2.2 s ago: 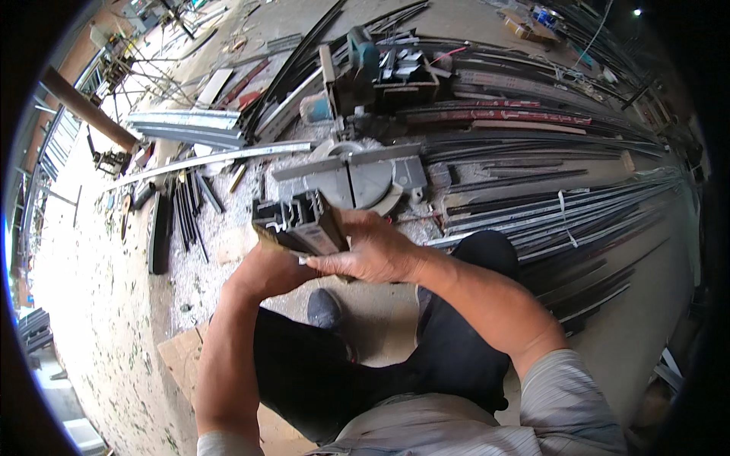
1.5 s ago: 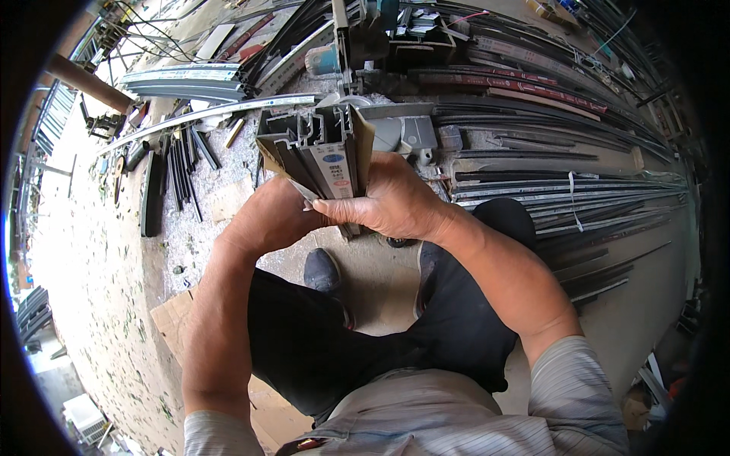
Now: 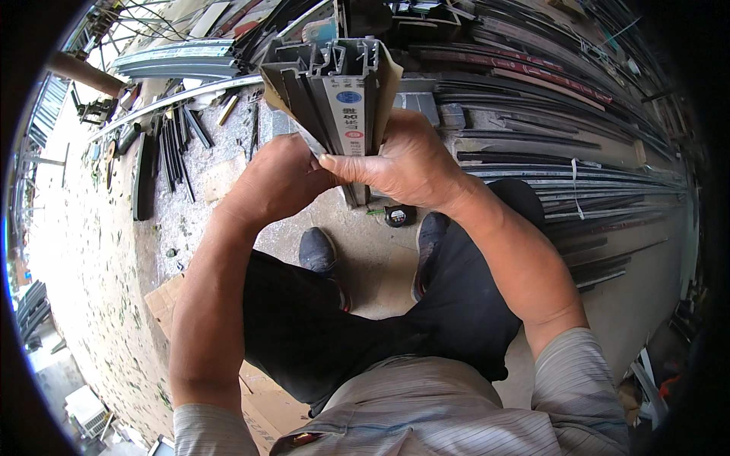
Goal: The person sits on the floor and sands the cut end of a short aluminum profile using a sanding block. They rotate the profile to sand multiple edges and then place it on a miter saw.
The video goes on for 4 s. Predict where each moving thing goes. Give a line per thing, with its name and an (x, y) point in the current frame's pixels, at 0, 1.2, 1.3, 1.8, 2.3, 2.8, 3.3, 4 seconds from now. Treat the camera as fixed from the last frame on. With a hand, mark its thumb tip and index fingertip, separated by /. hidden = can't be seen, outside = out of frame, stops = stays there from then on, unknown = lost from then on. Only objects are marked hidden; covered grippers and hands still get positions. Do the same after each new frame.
bundle of short aluminum profiles with tan wrapping: (336, 105) (336, 107) (336, 109) (348, 116) (356, 121) (363, 122) stops

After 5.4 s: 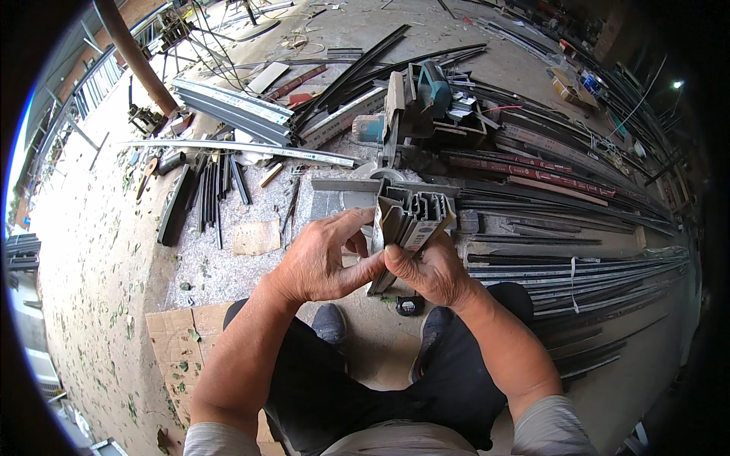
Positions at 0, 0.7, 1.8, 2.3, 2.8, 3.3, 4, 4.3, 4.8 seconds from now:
left hand: (388, 263)/(371, 238) (376, 252)/(378, 210) (371, 234)/(368, 233) (369, 232)/(365, 234) (369, 232)/(363, 234) (370, 225)/(367, 231) (375, 226)/(361, 203) (364, 219)/(363, 219) (352, 206)/(365, 213)
right hand: (383, 257)/(382, 218) (382, 252)/(381, 219) (384, 252)/(380, 221) (383, 254)/(376, 224) (381, 255)/(374, 227) (383, 253)/(375, 223) (380, 257)/(376, 230) stops

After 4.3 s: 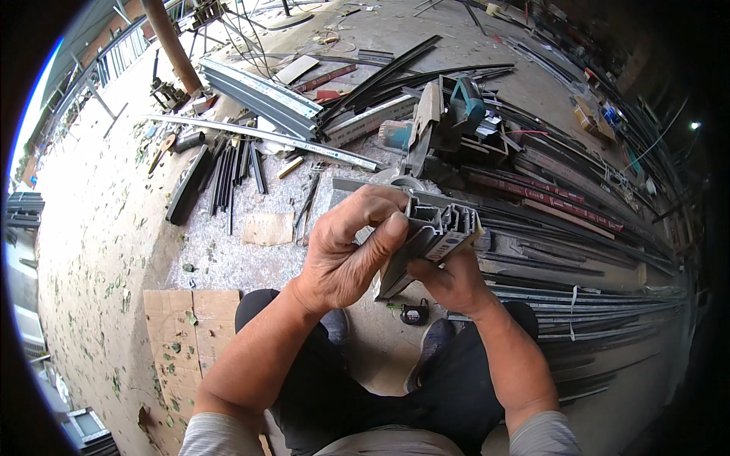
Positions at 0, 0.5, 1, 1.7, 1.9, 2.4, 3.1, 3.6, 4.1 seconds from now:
bundle of short aluminum profiles with tan wrapping: (433, 239) (434, 237) (435, 237) (439, 236) (436, 236) (436, 234) (435, 230) (436, 227) (430, 225)
left hand: (404, 225)/(400, 225) (395, 211)/(403, 220) (394, 206)/(400, 221) (396, 208)/(401, 216) (396, 208)/(399, 216) (393, 202)/(389, 218) (353, 181)/(392, 198) (409, 245)/(407, 204) (415, 252)/(408, 219)
right hand: (407, 267)/(404, 244) (408, 266)/(403, 242) (411, 265)/(406, 240) (408, 267)/(406, 242) (407, 268)/(404, 241) (407, 266)/(404, 242) (408, 258)/(403, 237) (415, 254)/(409, 226) (406, 255)/(403, 223)

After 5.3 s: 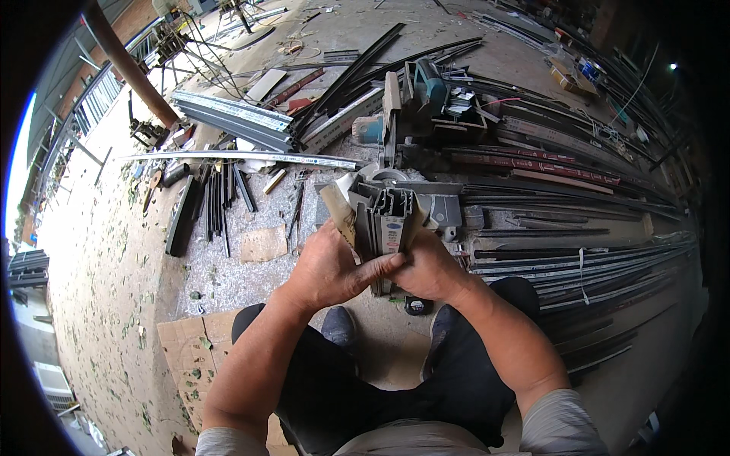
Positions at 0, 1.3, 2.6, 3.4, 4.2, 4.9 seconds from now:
right hand: (373, 271)/(372, 232) (386, 267)/(379, 239) (385, 266)/(379, 238) (383, 268)/(377, 241) (383, 271)/(381, 243) (384, 269)/(382, 246)

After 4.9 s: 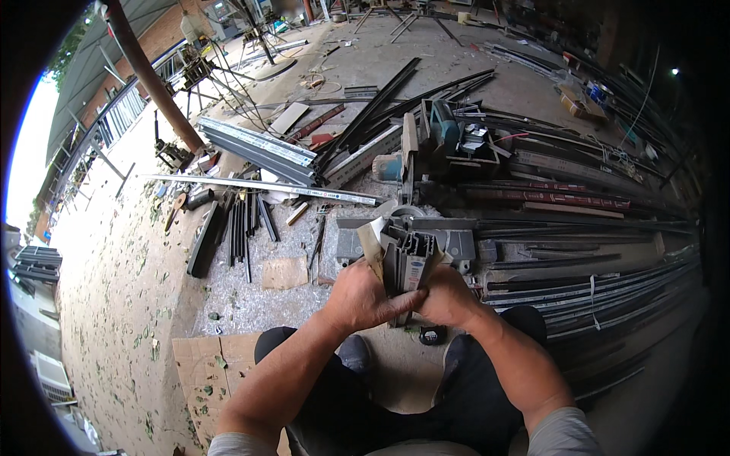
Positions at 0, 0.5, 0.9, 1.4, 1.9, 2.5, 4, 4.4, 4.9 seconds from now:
left hand: (416, 296)/(406, 274) (418, 297)/(408, 274) (423, 299)/(407, 274) (420, 298)/(409, 275) (419, 298)/(408, 274) (410, 314)/(396, 281) (255, 361)/(272, 358) (359, 326)/(354, 313) (437, 401)/(428, 391)

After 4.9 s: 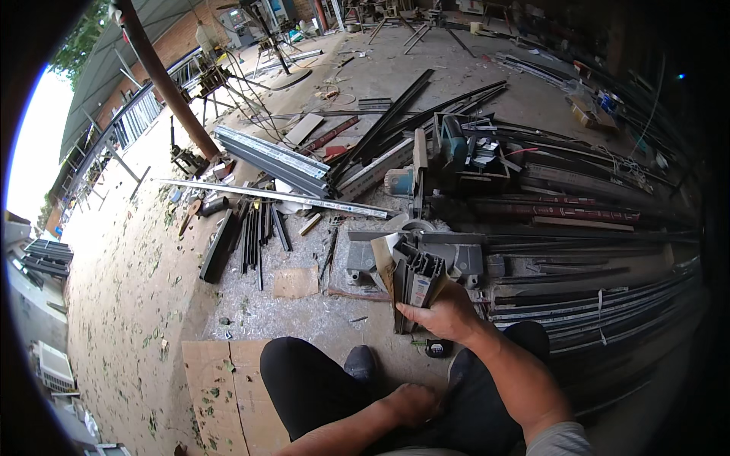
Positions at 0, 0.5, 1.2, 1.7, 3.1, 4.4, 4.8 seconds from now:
left hand: (439, 413)/(431, 403) (443, 405)/(439, 392) stops

